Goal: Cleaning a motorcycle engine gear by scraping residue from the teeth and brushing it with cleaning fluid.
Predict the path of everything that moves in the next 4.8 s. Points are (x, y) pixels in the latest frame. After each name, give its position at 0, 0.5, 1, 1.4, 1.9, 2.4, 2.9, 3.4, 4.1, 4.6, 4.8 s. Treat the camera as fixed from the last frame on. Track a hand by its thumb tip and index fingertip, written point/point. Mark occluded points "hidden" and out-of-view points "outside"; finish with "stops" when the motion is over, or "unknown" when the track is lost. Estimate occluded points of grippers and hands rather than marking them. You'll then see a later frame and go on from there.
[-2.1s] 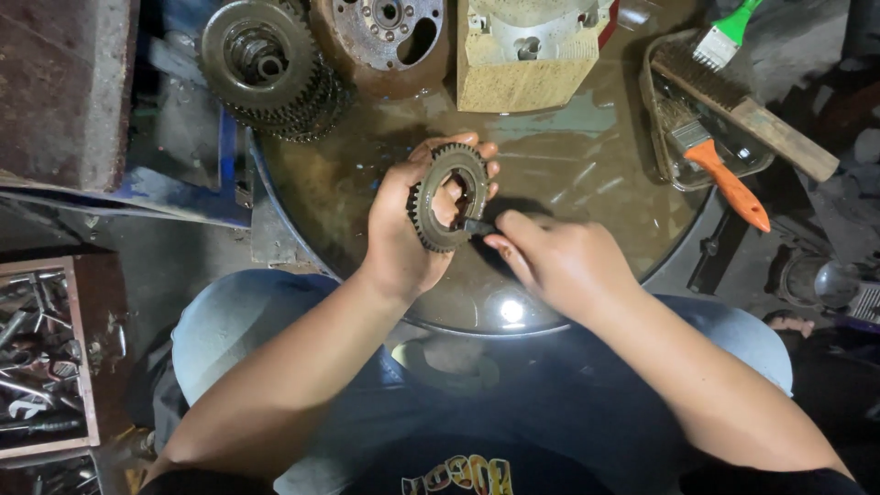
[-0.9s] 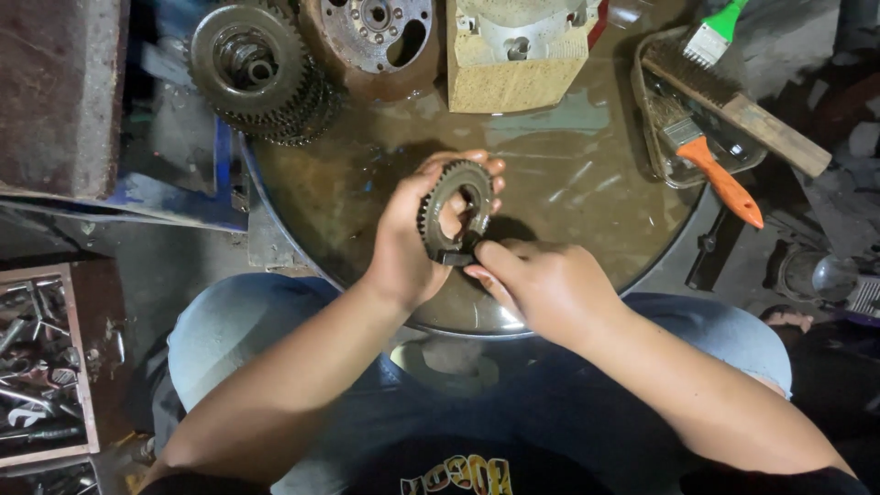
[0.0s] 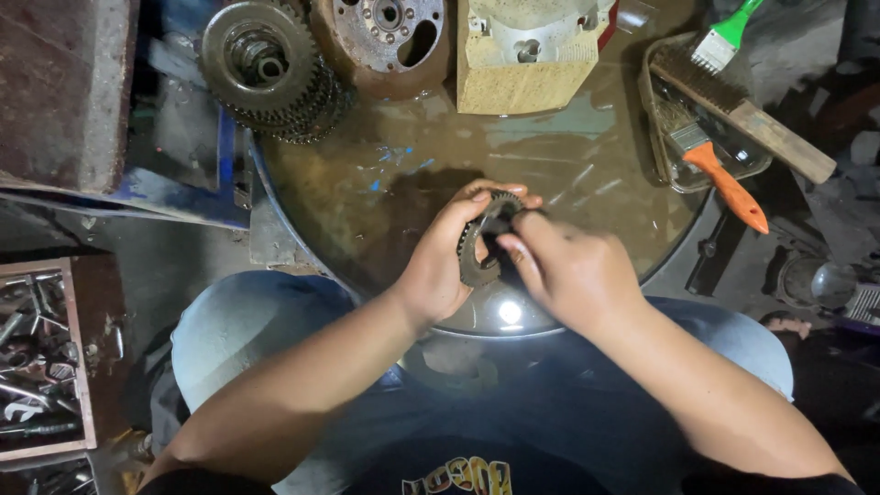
toothed metal ring gear: (487, 238) (460, 208) (477, 223) (487, 234) (460, 209) (487, 236) (455, 206) (481, 231) (487, 227) (486, 233) (481, 225)
small black wire brush: (510, 224) (493, 243) (522, 207) (494, 251) (508, 225) (510, 226) (489, 240) (517, 212) (487, 253) (516, 216) (521, 211)
left hand: (479, 198)/(511, 189) (442, 171)/(483, 154) (468, 188)/(502, 168) (481, 200)/(508, 188) (445, 173)/(482, 154) (477, 203)/(509, 189) (446, 178)/(476, 149) (474, 198)/(501, 182) (480, 192)/(508, 180) (479, 195)/(509, 182) (482, 190)/(498, 175)
right hand: (511, 245)/(518, 235) (508, 257)/(513, 247) (528, 229)/(540, 221) (497, 269)/(502, 254) (517, 243)/(525, 230) (518, 244)/(519, 234) (501, 256)/(507, 249) (523, 232)/(528, 226) (498, 268)/(502, 258) (527, 238)/(527, 226) (528, 231)/(537, 230)

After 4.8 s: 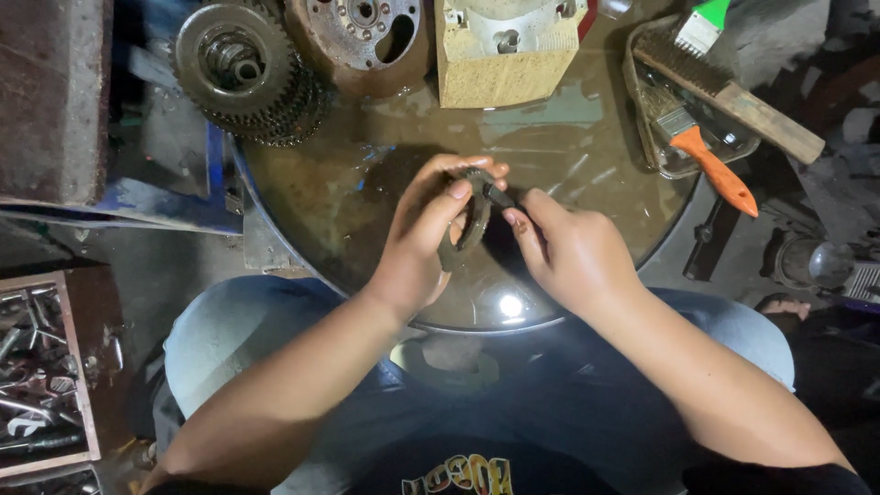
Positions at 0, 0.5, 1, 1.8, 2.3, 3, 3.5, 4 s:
toothed metal ring gear: (466, 220) (462, 215) (450, 208) (433, 197) (440, 197) (444, 201) stops
small black wire brush: (509, 203) (501, 211) (503, 210) (483, 227) (498, 221) (516, 228) (498, 222) (481, 241)
left hand: (465, 185)/(482, 168) (457, 181)/(481, 158) (443, 168)/(466, 150) (421, 160)/(448, 140) (416, 149)/(458, 137) (421, 150)/(468, 141) (416, 152)/(461, 142) (422, 161)/(470, 143)
right hand: (517, 223)/(526, 222) (516, 230)/(519, 218) (515, 231)/(517, 217) (499, 235)/(496, 248) (516, 211)/(511, 253) (516, 215)/(519, 257) (507, 217)/(512, 237) (489, 244)/(499, 246)

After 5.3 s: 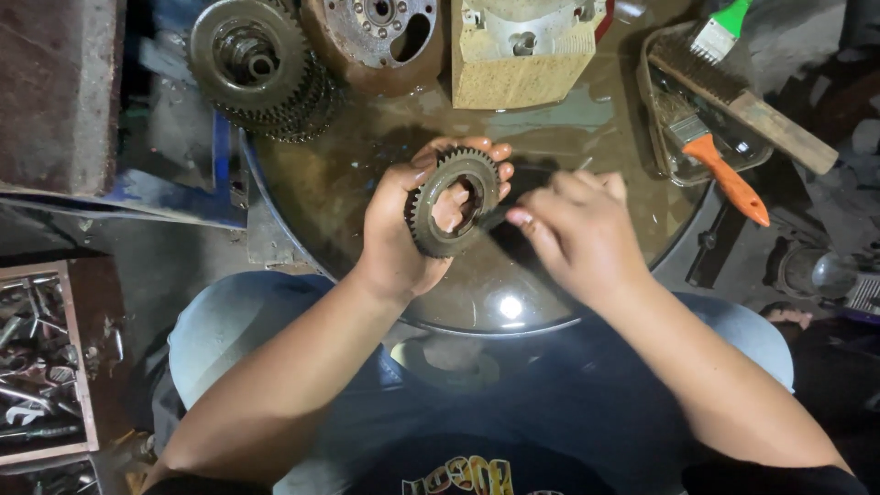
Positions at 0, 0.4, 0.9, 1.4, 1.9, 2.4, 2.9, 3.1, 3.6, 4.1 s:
toothed metal ring gear: (452, 201) (457, 204) (462, 211) (461, 211) (456, 206) (451, 203) (467, 210) (469, 213) (485, 207) (511, 204)
small black wire brush: (505, 214) (512, 208) (501, 231) (491, 238) (500, 219) (511, 204) (487, 253) (488, 263) (523, 251) (554, 222)
left hand: (432, 166)/(483, 142) (433, 169)/(485, 148) (441, 175)/(488, 155) (441, 172)/(483, 151) (438, 172)/(484, 151) (429, 160)/(475, 144) (430, 142)/(504, 151) (416, 141)/(510, 148) (428, 139)/(521, 149) (490, 171)/(521, 158)
right hand: (516, 220)/(524, 217) (524, 213)/(531, 213) (512, 237)/(518, 241) (498, 243)/(508, 252) (511, 224)/(520, 223) (517, 215)/(529, 209) (480, 258)/(477, 230) (487, 264)/(479, 238) (510, 276)/(506, 236) (519, 260)/(528, 209)

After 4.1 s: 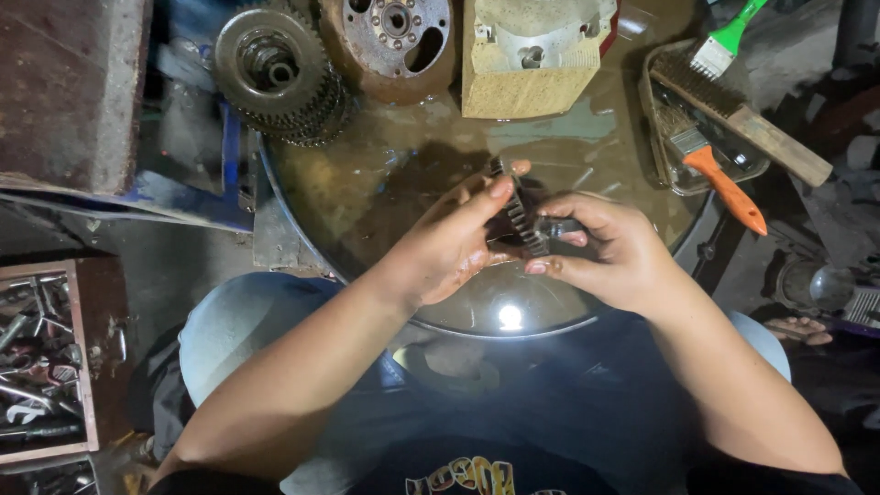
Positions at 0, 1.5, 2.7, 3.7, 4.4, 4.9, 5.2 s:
toothed metal ring gear: (520, 210) (478, 160) (480, 158) (452, 142) stops
small black wire brush: (561, 228) (498, 240) (482, 253) (543, 216) (560, 179) (562, 180) (575, 181)
left hand: (501, 178)/(529, 166) (478, 162)/(457, 108) (469, 165)/(469, 108) (449, 138)/(435, 89) (439, 140)/(433, 89) stops
right hand: (527, 265)/(536, 216) (523, 261)/(518, 253) (513, 282)/(498, 258) (558, 226)/(548, 216) (577, 201)/(572, 186) (583, 199)/(576, 181) (602, 196)/(582, 180)

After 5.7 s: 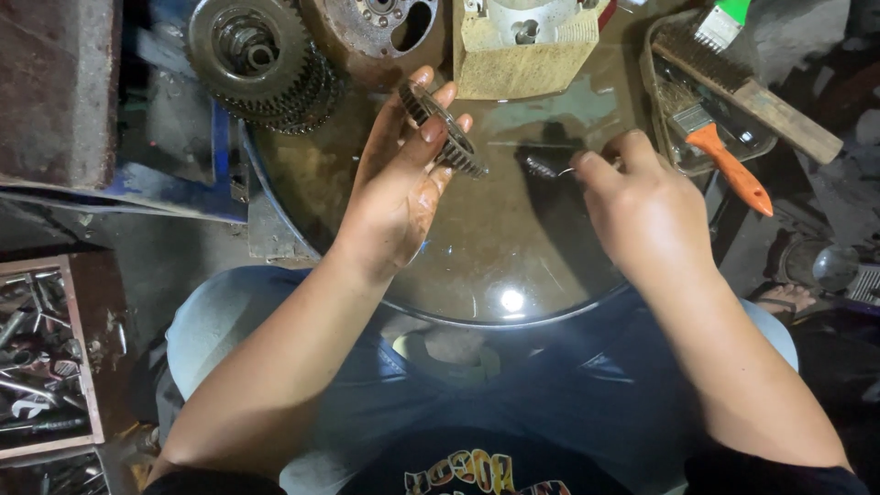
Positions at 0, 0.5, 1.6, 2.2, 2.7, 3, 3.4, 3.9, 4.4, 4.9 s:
toothed metal ring gear: (443, 129) (454, 143) (436, 187) (456, 178) stops
small black wire brush: (561, 170) (591, 166) (536, 228) (501, 213) (494, 220) (508, 201) (505, 204) (490, 216) (499, 207) (520, 180)
left hand: (433, 131)/(426, 77) (442, 146)/(443, 91) (381, 156)/(451, 126) (408, 142)/(475, 120) (408, 143)/(478, 122) (409, 142)/(482, 123) (415, 144)/(486, 127) (411, 142)/(479, 125) stops
right hand: (598, 179)/(589, 164) (602, 176)/(612, 161) (540, 235)/(539, 223) (512, 223)/(511, 213) (507, 227)/(505, 217) (517, 215)/(522, 200) (514, 215)/(519, 203) (501, 225)/(506, 214) (505, 220)/(515, 203) (528, 191)/(534, 174)

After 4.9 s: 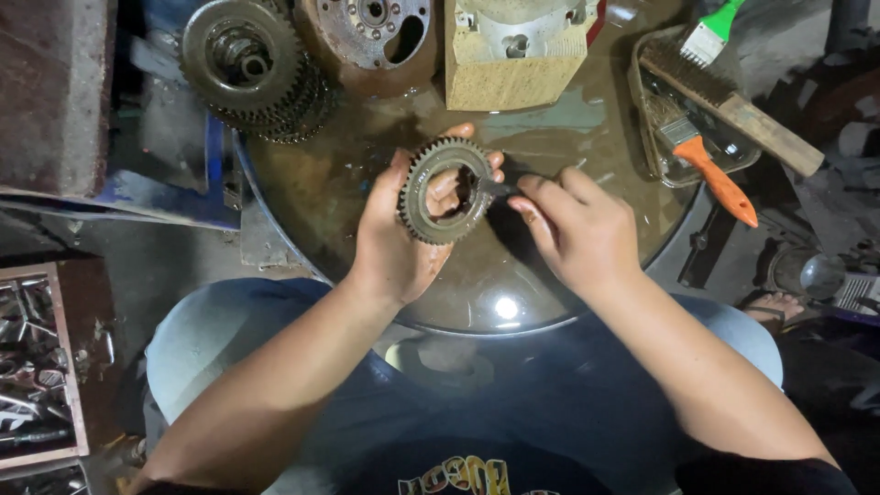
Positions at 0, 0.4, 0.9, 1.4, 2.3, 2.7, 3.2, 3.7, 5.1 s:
toothed metal ring gear: (445, 190) (472, 218) (453, 202) (453, 204) (428, 190) (462, 217) (443, 202) (423, 186) (433, 228)
small black wire brush: (510, 191) (513, 199) (467, 251) (513, 196) (505, 208) (523, 249) (522, 200) (518, 209) (681, 127)
left hand: (399, 151)/(467, 134) (456, 179)/(509, 159) (414, 178)/(471, 143) (429, 175)/(484, 149) (378, 157)/(447, 129) (424, 175)/(497, 164) (391, 164)/(473, 143) (363, 147)/(440, 122) (390, 198)/(453, 169)
right hand: (519, 202)/(524, 185) (515, 213)/(515, 199) (483, 256)/(479, 249) (523, 207)/(535, 193) (522, 223)/(527, 218) (502, 253)/(495, 262) (535, 212)/(514, 204) (529, 222)/(505, 213) (702, 150)/(691, 124)

